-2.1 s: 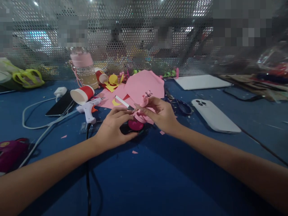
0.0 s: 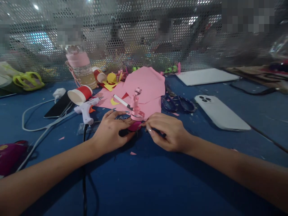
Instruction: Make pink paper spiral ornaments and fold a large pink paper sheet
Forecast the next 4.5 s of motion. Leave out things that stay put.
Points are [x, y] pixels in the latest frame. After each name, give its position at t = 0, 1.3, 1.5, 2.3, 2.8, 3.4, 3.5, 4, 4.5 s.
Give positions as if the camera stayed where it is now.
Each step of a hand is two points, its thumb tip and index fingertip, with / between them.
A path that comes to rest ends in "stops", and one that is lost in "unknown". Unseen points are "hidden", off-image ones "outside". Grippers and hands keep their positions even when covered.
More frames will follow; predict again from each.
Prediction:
pink paper spiral ornament: [137, 108] [138, 108] [138, 107] [138, 108] [135, 109] [129, 105] [131, 104] [149, 95] [152, 103]
magenta round base: [134, 125] [135, 124] [135, 124] [135, 125] [134, 125] [138, 125] [138, 124] [138, 118] [134, 120]
left hand: [133, 131]/[137, 126] [132, 132]/[136, 124] [131, 132]/[136, 123] [131, 132]/[136, 125] [130, 133]/[134, 127] [131, 130]/[136, 124] [131, 130]/[135, 122] [130, 118]/[131, 115] [139, 129]/[138, 121]
right hand: [151, 130]/[149, 135] [147, 119]/[151, 105] [153, 108]/[147, 104] [139, 119]/[139, 112] [130, 121]/[131, 115] [132, 117]/[134, 111] [133, 116]/[135, 111] [141, 108]/[144, 105] [138, 116]/[141, 107]

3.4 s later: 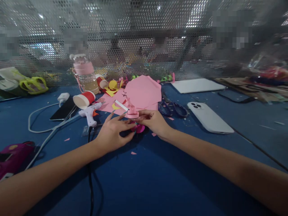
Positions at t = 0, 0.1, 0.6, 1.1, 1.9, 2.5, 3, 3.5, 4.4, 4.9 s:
pink paper spiral ornament: [131, 110] [132, 109] [149, 102] [151, 108] [153, 111] [155, 114] [156, 115] [155, 111] [150, 112] [150, 112]
magenta round base: [139, 128] [139, 127] [139, 121] [135, 123] [136, 124] [136, 125] [135, 126] [136, 125] [138, 127] [137, 127]
left hand: [132, 132]/[136, 127] [132, 132]/[136, 124] [133, 121]/[133, 118] [140, 131]/[139, 124] [141, 134]/[139, 129] [142, 136]/[138, 128] [142, 135]/[137, 130] [141, 137]/[136, 125] [142, 135]/[138, 120] [143, 137]/[138, 120]
right hand: [134, 121]/[135, 115] [135, 119]/[136, 115] [142, 113]/[144, 110] [139, 120]/[142, 112] [139, 121]/[144, 118] [139, 121]/[144, 118] [140, 122]/[145, 122] [140, 120]/[144, 119] [138, 122]/[141, 118] [139, 123]/[143, 118]

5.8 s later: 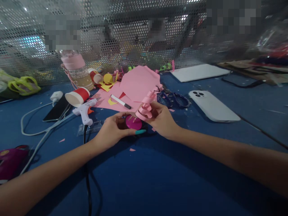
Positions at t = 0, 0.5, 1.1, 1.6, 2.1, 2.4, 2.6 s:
pink paper spiral ornament: [147, 106] [146, 110] [146, 110] [147, 109] [145, 108] [139, 110] [135, 114]
left hand: [139, 133]/[136, 115] [140, 132]/[136, 115] [139, 133]/[136, 114] [139, 133]/[136, 115] [139, 133]/[128, 108] [138, 132]/[128, 104] [138, 134]/[128, 102]
right hand: [136, 118]/[147, 115] [138, 117]/[139, 115] [137, 118]/[142, 117] [138, 116]/[142, 116] [137, 115]/[137, 111] [136, 117]/[132, 116] [136, 119]/[136, 122]

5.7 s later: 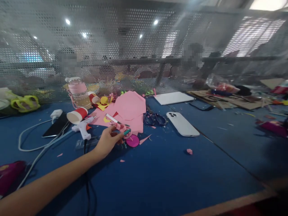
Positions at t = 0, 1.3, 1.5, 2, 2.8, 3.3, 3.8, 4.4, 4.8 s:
pink paper spiral ornament: [123, 129] [122, 129] [122, 129] [132, 126] [144, 122] [143, 123] [142, 123] [142, 126] [139, 124]
magenta round base: [132, 140] [132, 140] [132, 140] [132, 140] [133, 134] stops
left hand: [127, 132]/[123, 129] [126, 132]/[124, 128] [125, 132]/[124, 126] [129, 133]/[126, 120] [137, 140]/[135, 129] [138, 141]/[136, 130] [139, 141]/[136, 130] [139, 141]/[136, 128] [138, 141]/[135, 127]

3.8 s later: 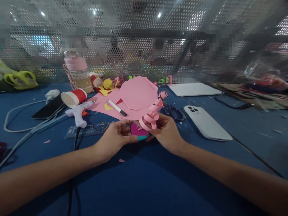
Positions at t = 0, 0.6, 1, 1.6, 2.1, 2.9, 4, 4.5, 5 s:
left hand: [146, 138]/[143, 123] [145, 137]/[142, 121] [144, 137]/[141, 119] [134, 127]/[138, 120] [138, 130]/[142, 120] [140, 131]/[140, 121] [137, 128]/[142, 120] [136, 127]/[141, 121] [141, 130]/[143, 122]
right hand: [140, 126]/[141, 122] [138, 128]/[141, 126] [138, 128]/[141, 124] [139, 124]/[139, 121] [139, 127]/[144, 126] [138, 127]/[142, 123] [138, 123]/[144, 125] [139, 124]/[146, 127] [139, 125]/[145, 128]

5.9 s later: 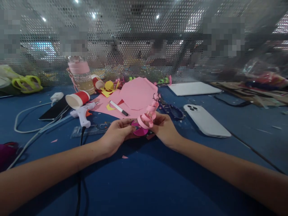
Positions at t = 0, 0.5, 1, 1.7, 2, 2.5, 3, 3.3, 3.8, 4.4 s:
left hand: [141, 127]/[145, 120] [141, 126]/[145, 120] [140, 126]/[144, 120] [142, 128]/[144, 119] [142, 128]/[145, 119] [141, 127]/[144, 119] [142, 127]/[145, 119] [138, 125]/[143, 120] [131, 125]/[142, 119] [125, 127]/[137, 119]

